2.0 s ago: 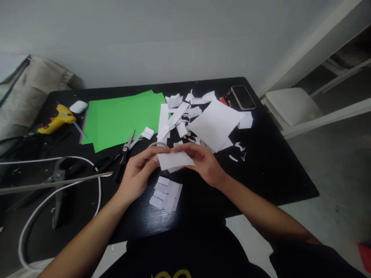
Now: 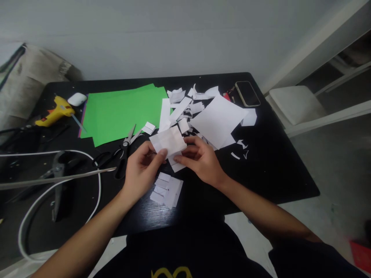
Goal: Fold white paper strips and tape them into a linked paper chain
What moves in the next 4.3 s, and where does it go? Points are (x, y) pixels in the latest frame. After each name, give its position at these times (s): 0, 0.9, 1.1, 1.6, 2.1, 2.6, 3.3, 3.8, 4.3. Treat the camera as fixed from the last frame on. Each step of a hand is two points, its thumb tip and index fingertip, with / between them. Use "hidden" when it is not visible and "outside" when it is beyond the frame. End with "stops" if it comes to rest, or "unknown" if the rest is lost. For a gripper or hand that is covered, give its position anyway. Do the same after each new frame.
creased white paper piece: (170, 146) (166, 144) (166, 144) (165, 143) (158, 149) (157, 145) (162, 149) stops
left hand: (168, 150)/(163, 155) (162, 148)/(163, 141) (161, 148)/(163, 141) (161, 147)/(162, 142) (166, 149)/(159, 149) (162, 146)/(155, 142) (170, 151)/(165, 153) (171, 151)/(167, 151) (168, 149)/(163, 148)
right hand: (173, 160)/(180, 144) (177, 154)/(182, 144) (177, 153)/(182, 146) (176, 154)/(180, 148) (175, 156)/(176, 148) (180, 155)/(171, 147) (179, 161)/(172, 153) (176, 165)/(169, 151) (172, 165)/(174, 157)

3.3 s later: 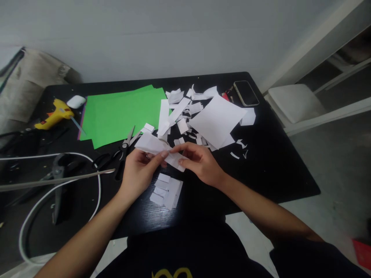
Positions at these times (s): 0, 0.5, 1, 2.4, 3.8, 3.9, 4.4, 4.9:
creased white paper piece: (161, 150) (160, 151) (159, 149) (159, 146) (173, 158) (174, 165) stops
left hand: (169, 152)/(164, 154) (170, 152)/(166, 152) (166, 150)/(162, 149) (167, 152)/(163, 146) (173, 157)/(170, 153) (171, 157)/(170, 156) (166, 158)/(173, 159) (167, 158)/(173, 156)
right hand: (178, 162)/(171, 154) (175, 166)/(167, 152) (171, 166)/(173, 157) (173, 164)/(174, 153) (173, 158)/(176, 151) (175, 156)/(176, 152) (177, 155)/(177, 151) (178, 152)/(176, 150)

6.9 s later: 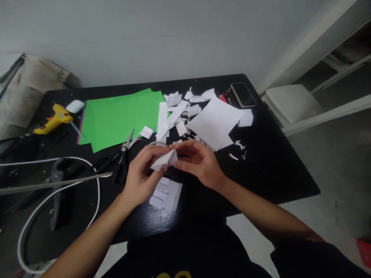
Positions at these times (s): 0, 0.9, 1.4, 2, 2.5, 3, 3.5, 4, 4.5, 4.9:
creased white paper piece: (165, 160) (159, 151) (158, 147) (157, 147) (160, 150) (166, 151) (170, 148) (170, 146) (168, 143) (173, 145)
left hand: (167, 163)/(171, 153) (164, 155)/(159, 154) (165, 155)/(162, 153) (161, 151)/(160, 147) (160, 152)/(157, 150) (164, 154)/(158, 149) (169, 163)/(167, 156) (167, 161)/(169, 159) (165, 160)/(169, 159) (170, 164)/(173, 162)
right hand: (174, 168)/(178, 149) (172, 166)/(175, 155) (173, 164)/(174, 155) (169, 172)/(170, 157) (168, 168)/(173, 160) (172, 163)/(172, 159) (172, 162)/(173, 155) (174, 160)/(174, 159) (173, 158)/(180, 152) (174, 156)/(180, 149)

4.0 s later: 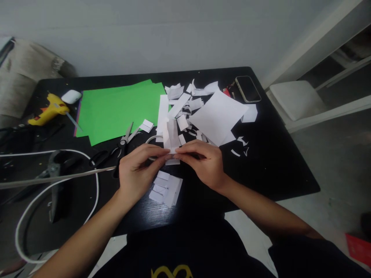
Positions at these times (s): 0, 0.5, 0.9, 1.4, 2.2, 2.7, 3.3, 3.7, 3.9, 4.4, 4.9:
creased white paper piece: (171, 141) (169, 137) (174, 139) (167, 153) (168, 148) (165, 148) (165, 149) (167, 150) (168, 149) (165, 146) (160, 147)
left hand: (168, 156)/(170, 154) (165, 155)/(170, 154) (171, 159)/(173, 157) (165, 159)/(168, 147) (167, 156)/(163, 152) (168, 156)/(173, 155) (167, 157)/(173, 155) (167, 159)/(173, 158) (168, 161)/(175, 159) (167, 151)/(159, 149) (171, 151)/(169, 157)
right hand: (175, 155)/(175, 153) (174, 153)/(182, 147) (175, 150)/(181, 143) (173, 156)/(176, 151) (175, 151)/(176, 148) (174, 157)/(174, 148) (174, 157)/(173, 146) (175, 156)/(174, 145) (175, 155)/(174, 145) (178, 148)/(178, 144) (178, 152)/(172, 151)

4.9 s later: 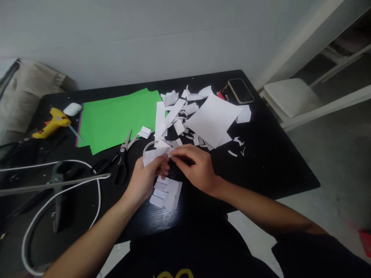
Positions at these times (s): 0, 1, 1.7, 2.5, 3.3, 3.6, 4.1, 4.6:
creased white paper piece: (158, 152) (157, 154) (166, 152) (167, 150) (167, 153) stops
left hand: (169, 155)/(167, 161) (168, 157)/(167, 163) (167, 157)/(165, 165) (167, 158)/(164, 166) (165, 161)/(165, 164) (164, 160)/(165, 162) stops
right hand: (175, 156)/(169, 156) (176, 158)/(168, 161) (171, 159)/(169, 154) (170, 162)/(171, 154) (169, 156)/(182, 154) stops

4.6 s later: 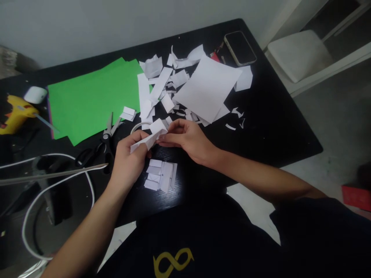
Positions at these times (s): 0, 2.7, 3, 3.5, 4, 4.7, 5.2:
creased white paper piece: (152, 135) (152, 135) (151, 134) (158, 122) (169, 125) (163, 134) (159, 135)
left hand: (151, 143)/(150, 148) (151, 141)/(151, 146) (152, 139)/(152, 144) (159, 138)/(158, 140) (155, 141)/(156, 139) (151, 137)/(147, 134) (146, 134)/(146, 134)
right hand: (155, 138)/(170, 132) (157, 132)/(167, 132) (154, 135)/(167, 133) (157, 133)/(169, 128) (154, 136)/(156, 136) (149, 142)/(156, 145) (152, 149)/(151, 138)

